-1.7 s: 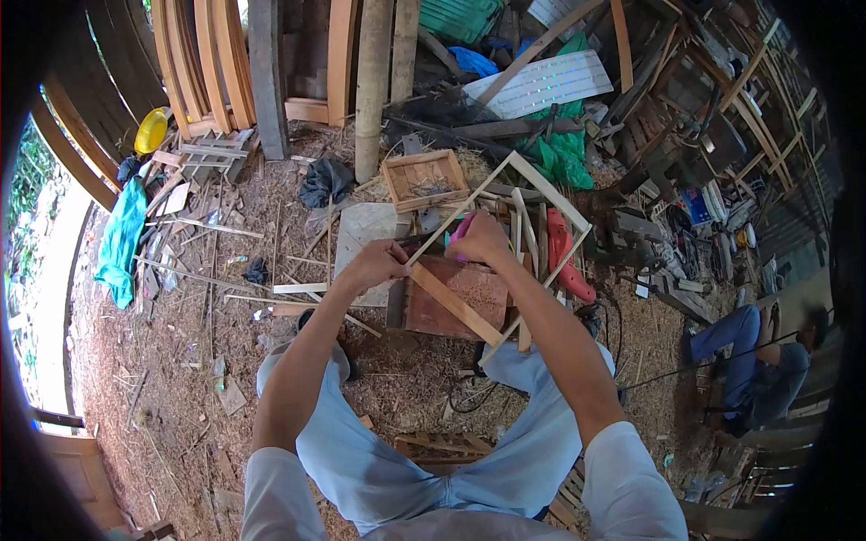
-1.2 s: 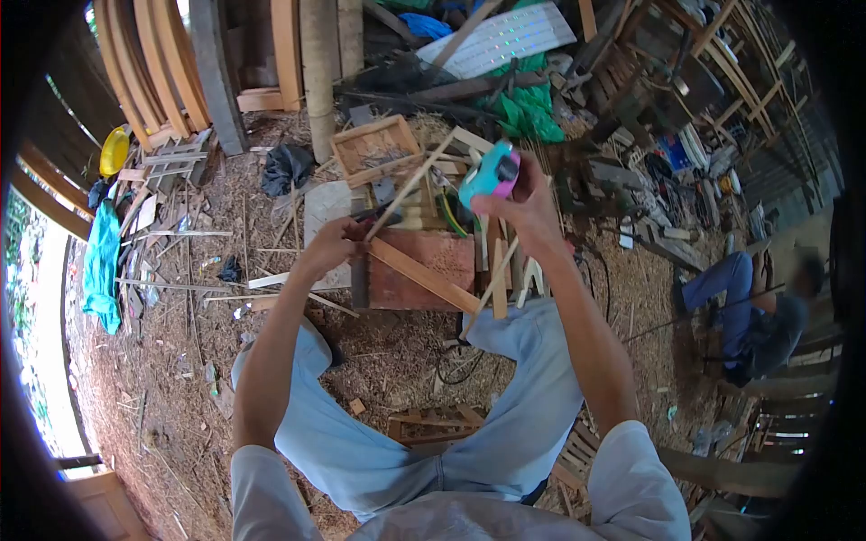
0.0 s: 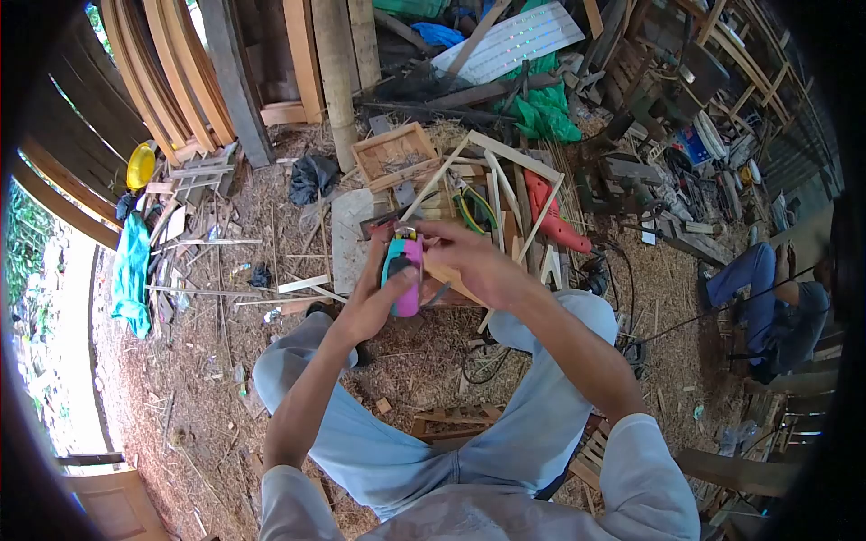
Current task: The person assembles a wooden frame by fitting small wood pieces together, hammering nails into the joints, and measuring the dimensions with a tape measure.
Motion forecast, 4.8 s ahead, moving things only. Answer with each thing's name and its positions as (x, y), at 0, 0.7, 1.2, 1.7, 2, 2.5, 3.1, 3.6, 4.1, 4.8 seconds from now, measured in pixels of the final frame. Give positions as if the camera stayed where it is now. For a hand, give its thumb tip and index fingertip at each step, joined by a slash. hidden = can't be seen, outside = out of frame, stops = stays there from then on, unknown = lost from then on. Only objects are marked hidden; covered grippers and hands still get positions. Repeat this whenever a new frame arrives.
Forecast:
pink and teal tape measure: (403, 276) (429, 370) (431, 381) (433, 379) (438, 381) (444, 388) (444, 388) (445, 388) (433, 390) (332, 321)
left hand: (416, 266)/(402, 225) (446, 333)/(448, 338) (449, 347)/(447, 355) (452, 351)/(449, 355) (457, 348)/(453, 356) (462, 356)/(454, 362) (464, 358)/(454, 357) (462, 358)/(454, 358) (454, 360)/(446, 363) (351, 286)/(362, 303)
right hand: (429, 241)/(412, 233) (483, 280)/(497, 278) (508, 270)/(509, 263) (504, 291)/(511, 287) (496, 293)/(509, 274) (483, 310)/(495, 286) (477, 338)/(475, 342) (482, 333)/(474, 337) (475, 335)/(467, 339) (376, 276)/(362, 282)

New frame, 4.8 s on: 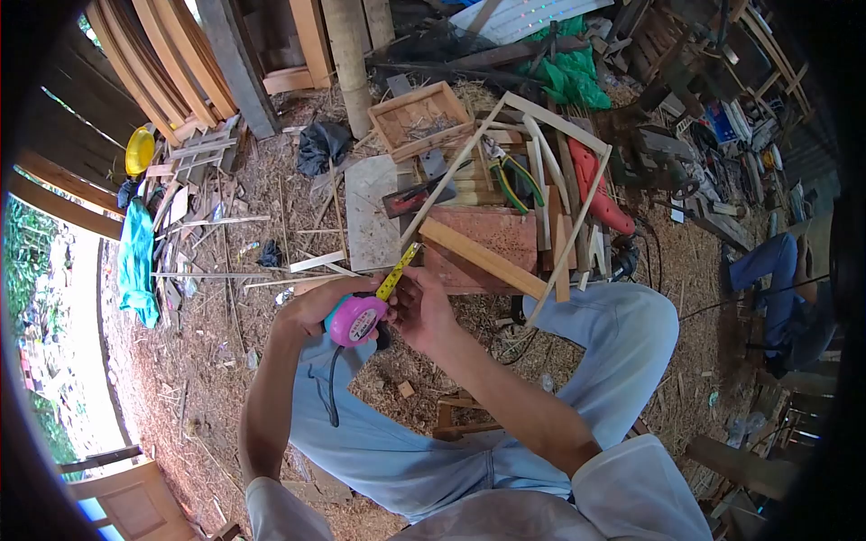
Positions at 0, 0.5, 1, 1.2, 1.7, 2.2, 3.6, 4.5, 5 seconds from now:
pink and teal tape measure: (356, 319) (360, 315) (364, 313) (360, 305) (367, 305) (380, 319) (408, 331) (393, 329) (428, 342)
rectangular wooden frame: (517, 192) (514, 193) (515, 194) (515, 193) (520, 192) (523, 194) (519, 188) (523, 188) (541, 195)
left hand: (377, 278)/(390, 296) (381, 278)/(381, 287) (384, 278)/(378, 234) (382, 277)/(387, 238) (389, 273)/(392, 236) (408, 290)/(412, 263) (428, 291)/(422, 261) (404, 280)/(409, 267) (448, 294)/(454, 279)
right hand: (405, 263)/(389, 270) (409, 256)/(388, 257) (411, 258)/(391, 255) (409, 257)/(390, 256) (419, 264)/(398, 265) (431, 274)/(411, 272) (440, 278)/(422, 281) (416, 286)/(410, 282) (456, 293)/(462, 296)

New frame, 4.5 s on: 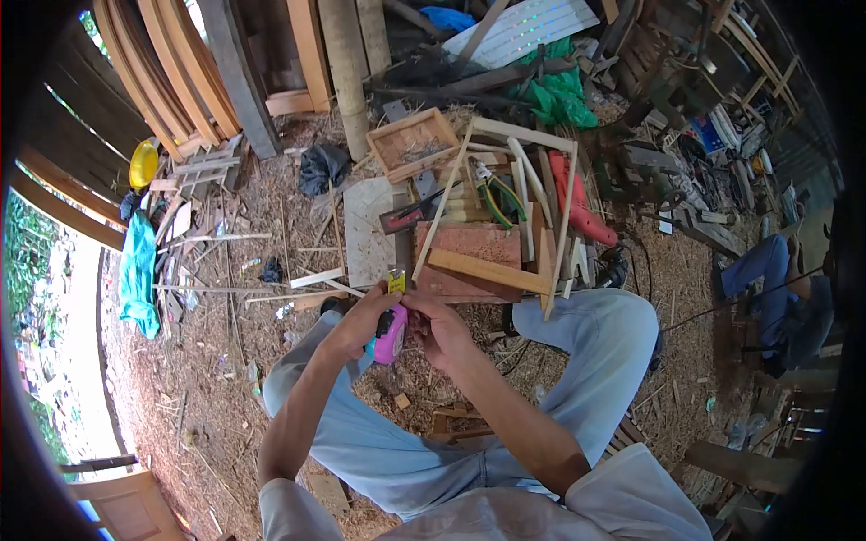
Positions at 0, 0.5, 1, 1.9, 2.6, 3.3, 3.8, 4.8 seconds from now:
pink and teal tape measure: (388, 334) (419, 343) (438, 348) (384, 324) (396, 320) (394, 322) (396, 323) (402, 340)
rectangular wooden frame: (505, 204) (519, 209) (542, 217) (503, 205) (502, 202) (498, 203) (498, 204) (491, 217)
left hand: (398, 288)/(403, 278) (437, 298)/(443, 286) (461, 300)/(463, 286) (391, 284)/(391, 265) (405, 279)/(416, 289) (401, 283)/(412, 284) (405, 286)/(413, 285) (416, 304)/(424, 318)
right hand: (409, 294)/(404, 291) (445, 298)/(450, 301) (475, 308)/(473, 303) (449, 264)/(440, 225) (450, 270)/(429, 231) (447, 267)/(427, 234) (450, 272)/(427, 242) (440, 284)/(418, 256)

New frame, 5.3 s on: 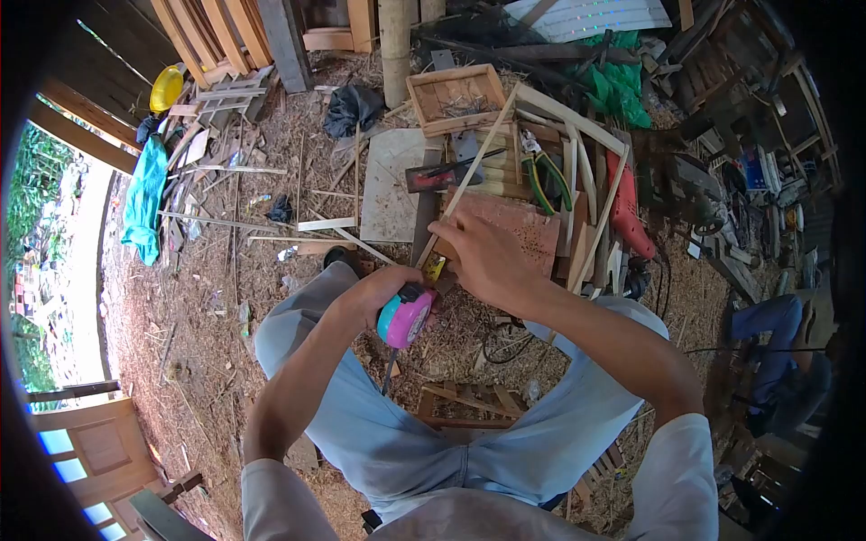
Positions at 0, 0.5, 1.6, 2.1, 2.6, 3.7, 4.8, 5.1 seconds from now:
pink and teal tape measure: (405, 316) (402, 315) (398, 319) (396, 318) (395, 315) (436, 324) (490, 373) (485, 382)
left hand: (424, 276)/(434, 293) (423, 278)/(431, 293) (420, 283)/(424, 276) (417, 272)/(416, 281) (416, 267)/(419, 276) (459, 268)/(467, 282) (510, 327)/(507, 337) (510, 341)/(511, 352)
right hand: (459, 260)/(441, 224) (453, 261)/(437, 229) (460, 252)/(447, 229) (459, 249)/(446, 225) (458, 244)/(445, 214) (577, 250)/(583, 246) (527, 315)/(528, 307) (536, 313)/(535, 302)

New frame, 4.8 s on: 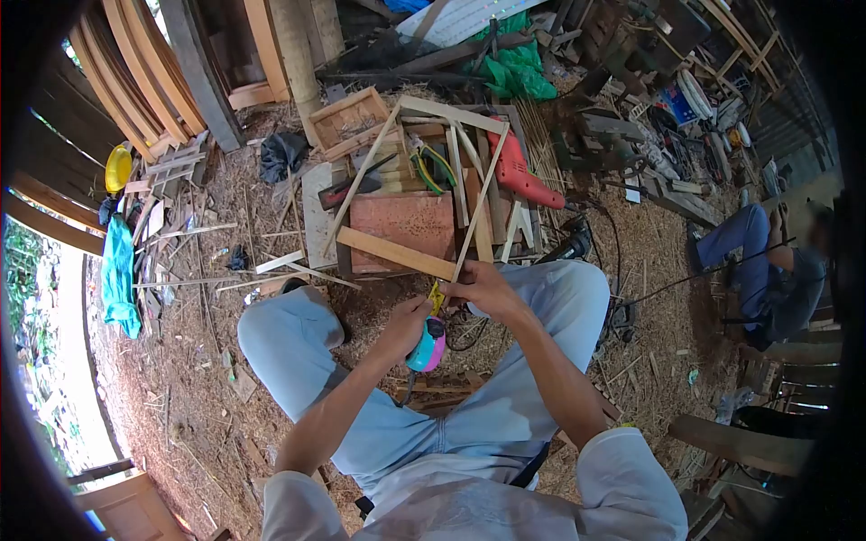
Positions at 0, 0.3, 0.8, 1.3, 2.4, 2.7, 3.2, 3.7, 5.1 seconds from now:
pink and teal tape measure: (426, 345) (423, 353) (425, 352) (425, 352) (426, 345) (426, 345) (425, 345) (427, 342) (328, 316)
rectangular wooden frame: (425, 184) (427, 185) (422, 183) (423, 184) (422, 186) (422, 185) (423, 185) (424, 183) (403, 188)
left hand: (431, 299)/(433, 310) (434, 311)/(440, 322) (438, 311)/(444, 324) (438, 310)/(441, 320) (438, 305)/(445, 322) (439, 306)/(445, 322) (442, 305)/(446, 319) (442, 302)/(445, 318) (328, 274)/(335, 284)
right hand: (442, 284)/(445, 279) (450, 281)/(450, 274) (454, 259)/(449, 269) (453, 260)/(448, 271) (447, 269)/(445, 274) (444, 275)/(444, 275) (444, 276)/(443, 273) (443, 274)/(443, 272) (349, 250)/(334, 220)

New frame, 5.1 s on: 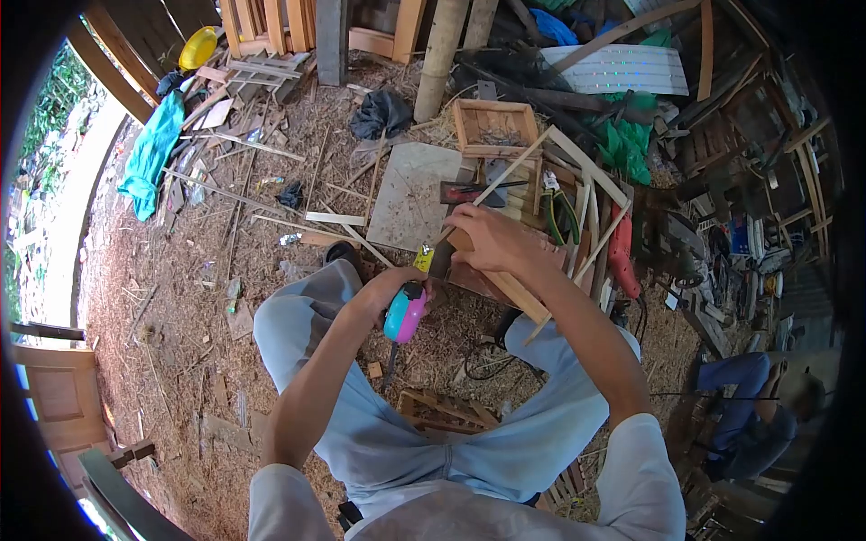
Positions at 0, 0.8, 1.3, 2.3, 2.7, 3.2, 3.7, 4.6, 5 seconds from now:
pink and teal tape measure: (405, 312) (420, 331) (417, 333) (417, 328) (414, 329) (405, 317) (405, 320) (403, 319) (395, 304)
left hand: (424, 271)/(426, 284) (447, 296)/(447, 312) (444, 296)/(445, 314) (444, 293)/(443, 307) (443, 291)/(441, 307) (430, 279)/(429, 296) (432, 283)/(430, 299) (431, 284)/(429, 298) (412, 257)/(415, 275)
right hand: (456, 257)/(451, 218) (469, 275)/(460, 235) (476, 271)/(463, 231) (474, 273)/(461, 233) stops

